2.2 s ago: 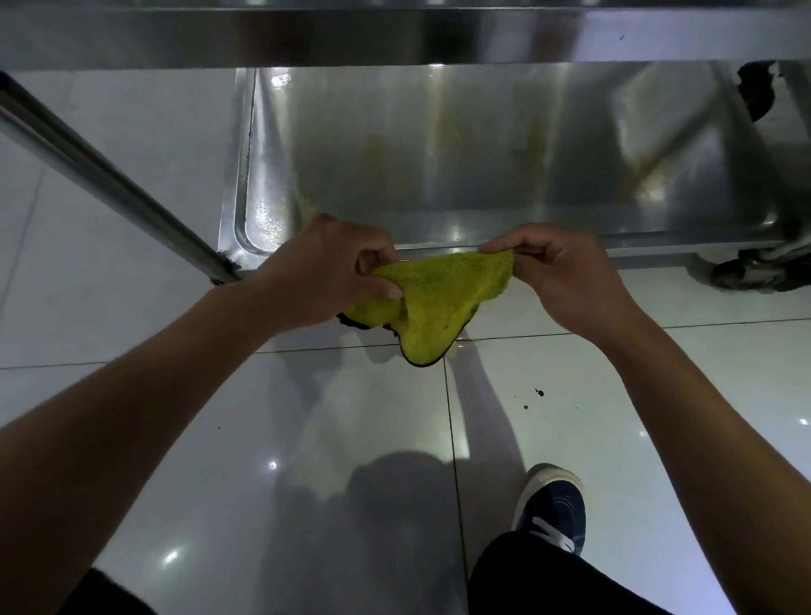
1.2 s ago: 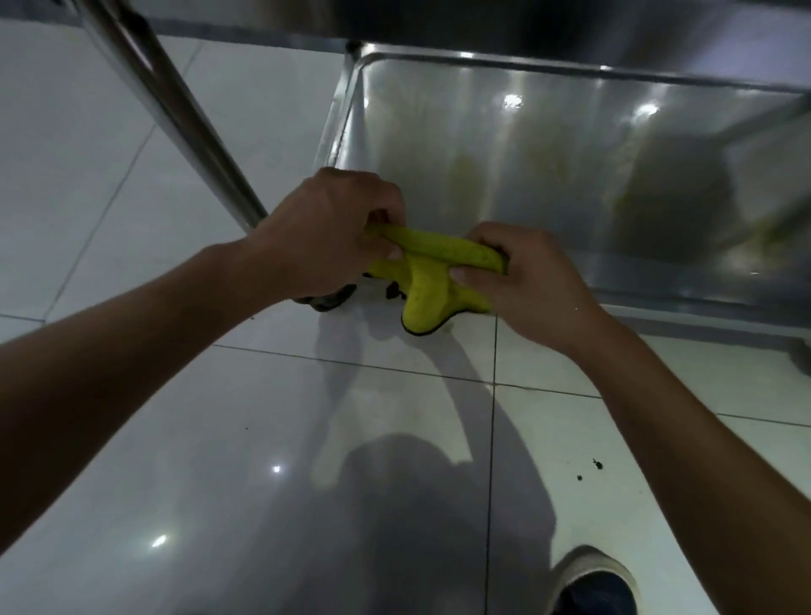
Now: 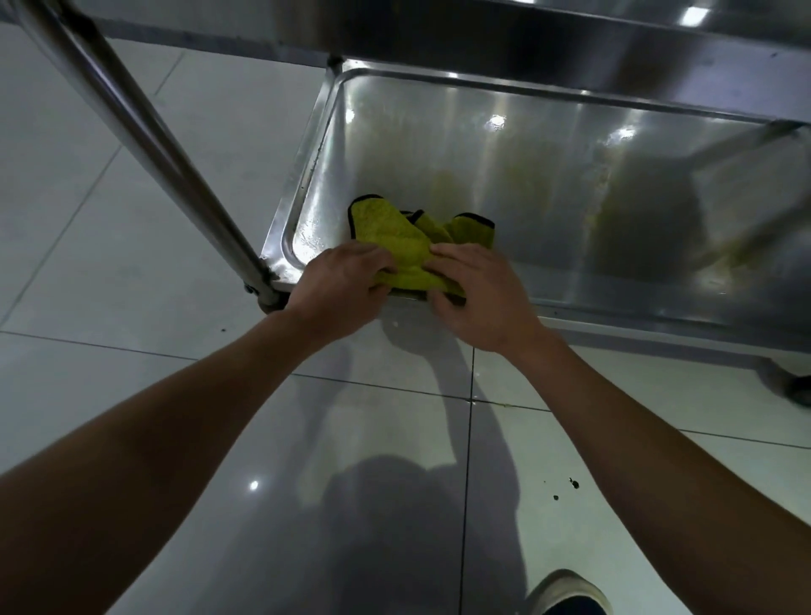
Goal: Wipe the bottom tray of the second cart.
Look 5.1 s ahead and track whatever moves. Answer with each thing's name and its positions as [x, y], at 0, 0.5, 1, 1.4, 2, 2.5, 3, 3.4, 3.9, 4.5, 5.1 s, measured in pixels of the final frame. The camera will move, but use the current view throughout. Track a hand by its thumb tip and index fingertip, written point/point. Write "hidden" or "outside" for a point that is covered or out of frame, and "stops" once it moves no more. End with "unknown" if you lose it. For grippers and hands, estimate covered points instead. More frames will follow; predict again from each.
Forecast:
yellow cleaning cloth with black trim: [416, 245] [401, 242] [364, 232] [329, 226] [490, 239] [625, 255] [417, 195] [333, 174] [426, 195] [644, 238] [464, 173]
left hand: [380, 286]/[392, 271] [345, 274]/[345, 265] [306, 299]/[299, 288] [304, 298]/[299, 297] [423, 281]/[412, 282] [390, 276]/[384, 270] [363, 266]/[347, 253] [345, 263]/[337, 245] [375, 264]/[367, 248] [432, 258]/[408, 230] [390, 254]/[373, 213]
right hand: [433, 291]/[428, 266] [387, 273]/[390, 233] [355, 258]/[341, 225] [312, 255]/[289, 225] [474, 270]/[469, 229] [591, 275]/[601, 238] [397, 222]/[387, 188] [308, 197]/[294, 173] [407, 216]/[399, 189] [615, 248]/[625, 221] [438, 188]/[439, 163]

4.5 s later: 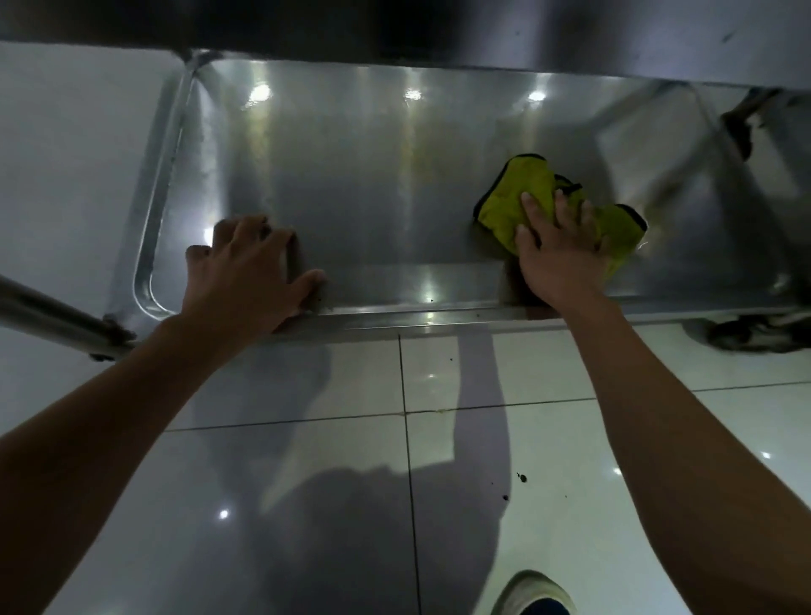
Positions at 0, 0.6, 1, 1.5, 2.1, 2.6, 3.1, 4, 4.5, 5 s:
yellow cleaning cloth with black trim: [551, 213] [348, 165] [212, 154] [317, 162] [524, 187] [490, 226] [484, 240] [558, 243] [689, 236] [733, 239]
left hand: [321, 274]/[290, 243] [269, 277]/[243, 229] [266, 279]/[245, 224] [281, 279]/[254, 240] [385, 270]/[383, 253] [409, 288]/[391, 253] [429, 317]/[402, 291] [513, 290]/[497, 283] [563, 285]/[556, 273] [564, 290]/[543, 260]
right hand: [524, 228]/[530, 196] [320, 186]/[319, 156] [187, 179]/[167, 155] [297, 187]/[288, 157] [504, 206]/[505, 179] [471, 258]/[465, 222] [464, 273]/[455, 234] [537, 268]/[526, 235] [671, 259]/[664, 224] [700, 256]/[703, 218]

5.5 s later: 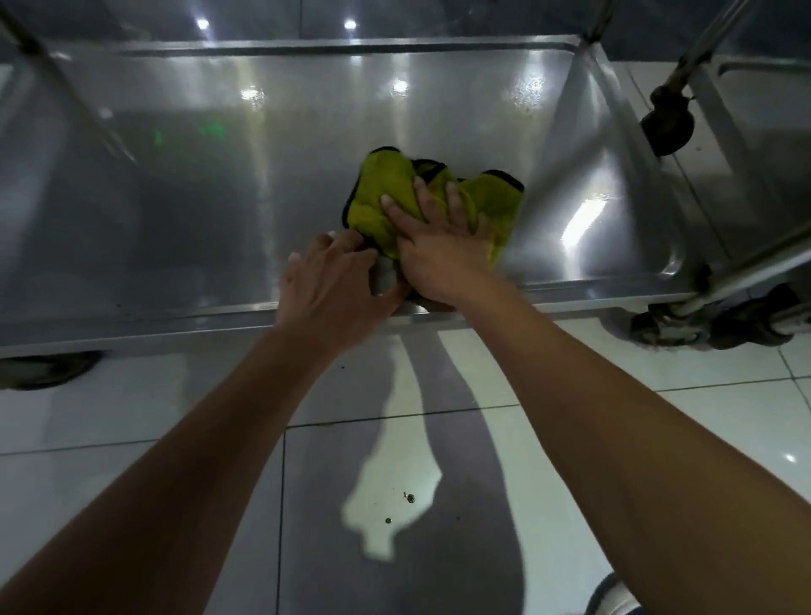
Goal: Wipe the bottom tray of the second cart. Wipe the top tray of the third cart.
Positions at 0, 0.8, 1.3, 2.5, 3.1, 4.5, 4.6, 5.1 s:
yellow cleaning cloth with black trim: [428, 200] [531, 172] [621, 162] [613, 137] [619, 224] [370, 288] [352, 295] [94, 370]
left hand: [411, 280]/[376, 271] [427, 247]/[387, 196] [386, 240]/[349, 191] [390, 242]/[351, 190] [383, 250]/[348, 211] [245, 340]/[280, 317] [208, 359]/[239, 335] outside
right hand: [399, 239]/[385, 195] [505, 199]/[504, 165] [590, 184]/[595, 152] [584, 157]/[587, 128] [588, 245]/[591, 208] [356, 328]/[348, 302] [343, 335]/[333, 314] [95, 397]/[99, 385]

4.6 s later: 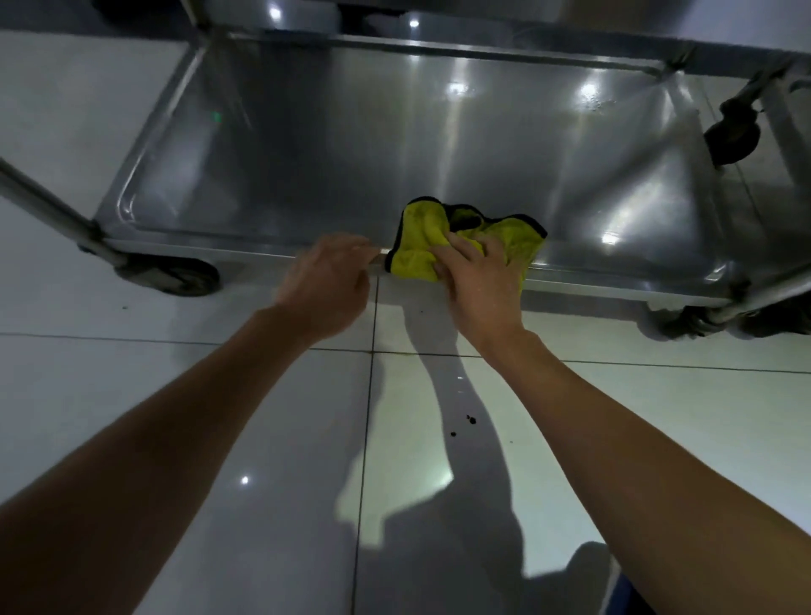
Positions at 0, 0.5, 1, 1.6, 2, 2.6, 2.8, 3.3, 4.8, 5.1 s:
yellow cleaning cloth with black trim: [459, 238] [289, 260] outside hidden hidden hidden hidden hidden hidden hidden
left hand: [354, 269]/[372, 257] [208, 304]/[210, 265] outside unknown
right hand: [447, 269]/[439, 253] [291, 277]/[285, 273] outside unknown

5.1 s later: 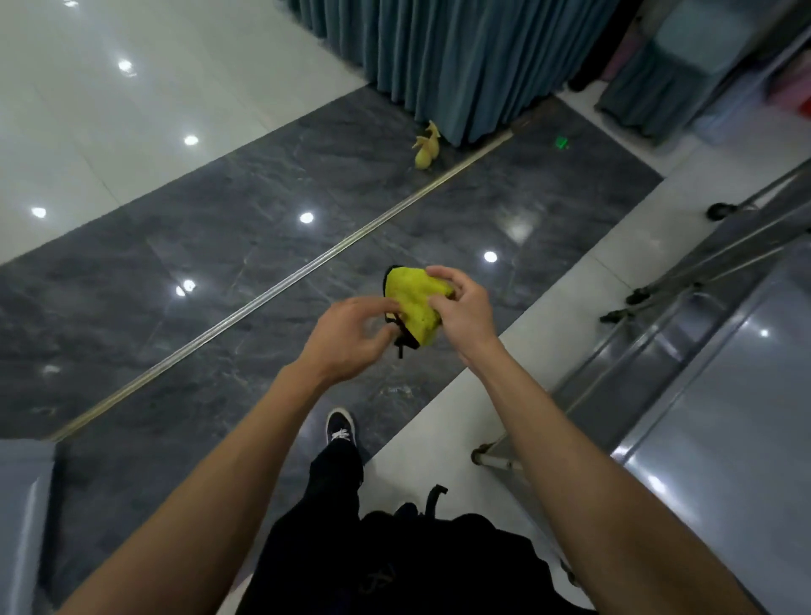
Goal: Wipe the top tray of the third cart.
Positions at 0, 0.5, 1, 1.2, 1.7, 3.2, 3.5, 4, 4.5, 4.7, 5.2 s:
yellow cleaning cloth with black trim: [414, 302] [502, 252] [600, 206] [619, 209] [626, 215] [580, 307] [604, 346] [611, 369] [613, 364] [618, 360] [639, 335]
left hand: [391, 330]/[399, 312] [481, 243]/[487, 236] [589, 203]/[598, 193] [610, 208]/[621, 197] [618, 195]/[633, 199] [591, 281]/[598, 291] [606, 316]/[615, 324] [608, 332]/[611, 334] [613, 328]/[618, 333] [607, 328]/[620, 336] [612, 315]/[618, 319]
right hand: [433, 304]/[425, 274] [523, 261]/[518, 230] [590, 214]/[605, 208] [619, 220]/[622, 219] [626, 235]/[639, 230] [575, 311]/[584, 311] [602, 350]/[608, 352] [594, 363]/[611, 372] [601, 359]/[614, 370] [606, 354]/[619, 365] [628, 331]/[642, 337]

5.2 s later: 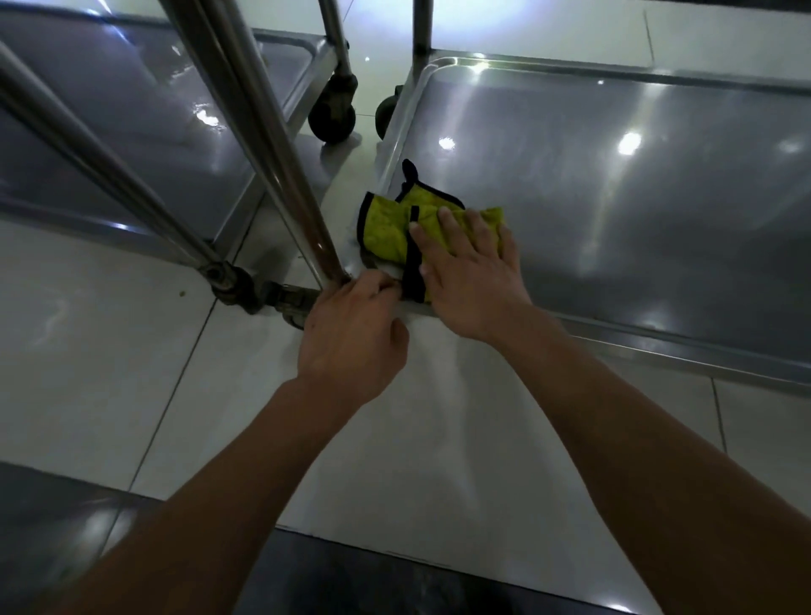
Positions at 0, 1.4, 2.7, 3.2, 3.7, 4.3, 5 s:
yellow cleaning cloth with black trim: [421, 228] [767, 279] [392, 184] [533, 191] [776, 223] [518, 166] [532, 179]
left hand: [390, 327]/[392, 304] [566, 313]/[560, 298] [437, 285]/[434, 263] [456, 283]/[445, 265] [508, 270]/[501, 252] [491, 268]/[478, 227] [480, 283]/[472, 237]
right hand: [424, 262]/[417, 219] [773, 318]/[775, 277] [403, 203]/[388, 177] [540, 219]/[534, 189] [775, 258]/[784, 225] [523, 194]/[516, 166] [541, 204]/[531, 179]

